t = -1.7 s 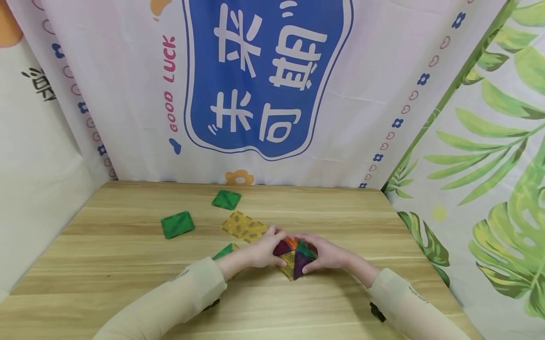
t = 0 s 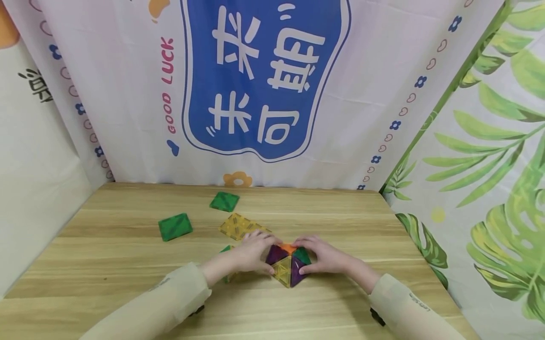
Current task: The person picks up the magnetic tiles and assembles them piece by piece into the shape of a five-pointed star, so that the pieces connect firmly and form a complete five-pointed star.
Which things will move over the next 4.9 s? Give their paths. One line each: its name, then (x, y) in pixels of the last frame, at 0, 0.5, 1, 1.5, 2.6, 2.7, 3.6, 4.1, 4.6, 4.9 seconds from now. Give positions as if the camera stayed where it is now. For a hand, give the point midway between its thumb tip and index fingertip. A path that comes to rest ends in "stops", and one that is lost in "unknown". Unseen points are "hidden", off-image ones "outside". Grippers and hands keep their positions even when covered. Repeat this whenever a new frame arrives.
multicolored pentagon of magnetic tiles: (288, 263) (286, 269) (278, 276) (270, 279) (253, 280) stops
green and yellow magnetic tile pair: (227, 261) (230, 263) (231, 262) (229, 262) (229, 244) (233, 241) (255, 242) (254, 244) (252, 247) (251, 249)
left hand: (271, 255) (238, 254) (232, 256) (226, 258) (224, 230) (229, 227) (243, 226) (242, 232) (241, 237) (239, 240)
right hand: (288, 257) (285, 262) (278, 268) (270, 271) (253, 272) (252, 266) (260, 236) (257, 240) (256, 244) (254, 247)

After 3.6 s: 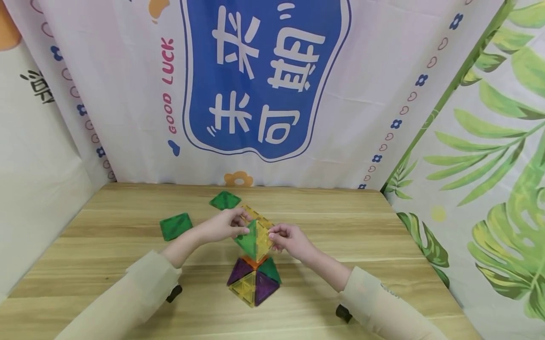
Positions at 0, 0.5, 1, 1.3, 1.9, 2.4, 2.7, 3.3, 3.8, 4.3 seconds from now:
multicolored pentagon of magnetic tiles: (254, 280) (254, 280) (254, 280) (254, 280) (252, 282) (252, 281) (253, 281) (255, 281) (260, 277) (267, 276)
green and yellow magnetic tile pair: (255, 241) (255, 244) (254, 248) (253, 250) (248, 252) (244, 255) (243, 255) (240, 259) (241, 263) (243, 273)
yellow magnetic tile pair: (248, 213) (248, 213) (248, 213) (248, 213) (248, 213) (248, 213) (242, 219) (244, 221) stops
left hand: (244, 226) (243, 232) (241, 237) (240, 239) (234, 243) (231, 242) (231, 243) (227, 250) (221, 260) (221, 271)
right hand: (261, 235) (258, 239) (257, 244) (255, 247) (256, 248) (263, 235) (254, 233) (258, 235) (262, 235) (263, 233)

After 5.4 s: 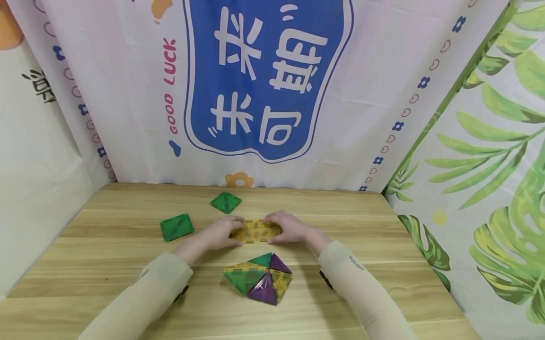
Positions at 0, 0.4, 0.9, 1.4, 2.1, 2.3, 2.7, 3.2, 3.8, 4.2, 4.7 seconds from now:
yellow magnetic tile pair: (267, 230) (269, 231) (275, 235) (275, 234) (273, 235) (272, 235) (267, 236) (265, 231) (260, 230) (259, 241) (257, 246)
yellow magnetic tile pair: (245, 231) (245, 231) (234, 230) (244, 230) (231, 234) stops
left hand: (238, 235) (236, 236) (227, 235) (244, 233) (249, 231) (248, 229) (251, 224) (248, 222) (244, 225) (244, 231) (242, 236)
right hand: (257, 231) (257, 232) (264, 236) (265, 235) (267, 227) (266, 226) (263, 223) (260, 213) (261, 218) (257, 227) (255, 232)

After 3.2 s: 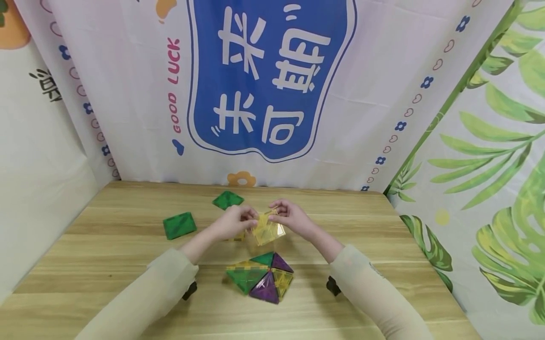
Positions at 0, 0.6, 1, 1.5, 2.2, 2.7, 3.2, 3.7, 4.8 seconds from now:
green and yellow magnetic tile pair: (247, 276) (247, 276) (247, 276) (247, 276) (247, 276) (244, 281) (248, 284) (255, 284) (255, 286)
yellow magnetic tile pair: (267, 230) (262, 229) (261, 239) (259, 244) (258, 250) (256, 253) (254, 255) (248, 259) (239, 265)
left hand: (251, 221) (246, 224) (247, 230) (244, 235) (244, 242) (243, 243) (238, 248) (230, 255) (222, 255)
right hand: (262, 212) (263, 217) (259, 225) (257, 231) (255, 237) (255, 240) (256, 243) (255, 253) (247, 257)

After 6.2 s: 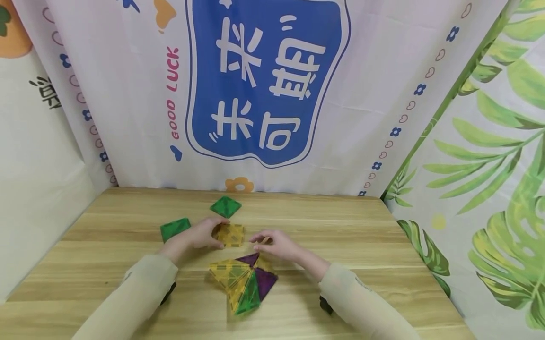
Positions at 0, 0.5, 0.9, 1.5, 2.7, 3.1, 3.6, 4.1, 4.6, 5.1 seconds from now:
green and yellow magnetic tile pair: (244, 295) (244, 295) (244, 295) (244, 295) (244, 295) (244, 295) (244, 295) (244, 295) (244, 295) (256, 295)
yellow magnetic tile pair: (231, 235) (233, 235) (234, 235) (236, 233) (243, 238) (243, 244) (244, 247) (243, 250) (242, 250) (238, 253)
left hand: (221, 232) (223, 232) (224, 232) (225, 229) (230, 227) (231, 232) (231, 235) (231, 238) (230, 239) (224, 241)
right hand: (244, 244) (246, 234) (241, 227) (242, 225) (248, 233) (245, 237) (245, 240) (244, 244) (246, 243) (251, 244)

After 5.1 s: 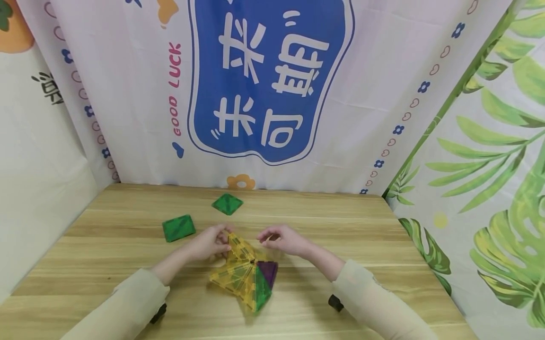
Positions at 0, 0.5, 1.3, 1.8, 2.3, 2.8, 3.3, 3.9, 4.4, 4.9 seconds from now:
green and yellow magnetic tile pair: (258, 292) (266, 288) (272, 288) stops
yellow magnetic tile pair: (232, 280) (235, 286) (242, 293) stops
yellow magnetic tile pair: (240, 250) (238, 255) (230, 266) (228, 271) stops
left hand: (225, 238) (220, 245) (210, 259) (207, 268) (191, 237) (176, 226) (173, 225) (177, 223) stops
right hand: (253, 241) (250, 250) (240, 262) stops

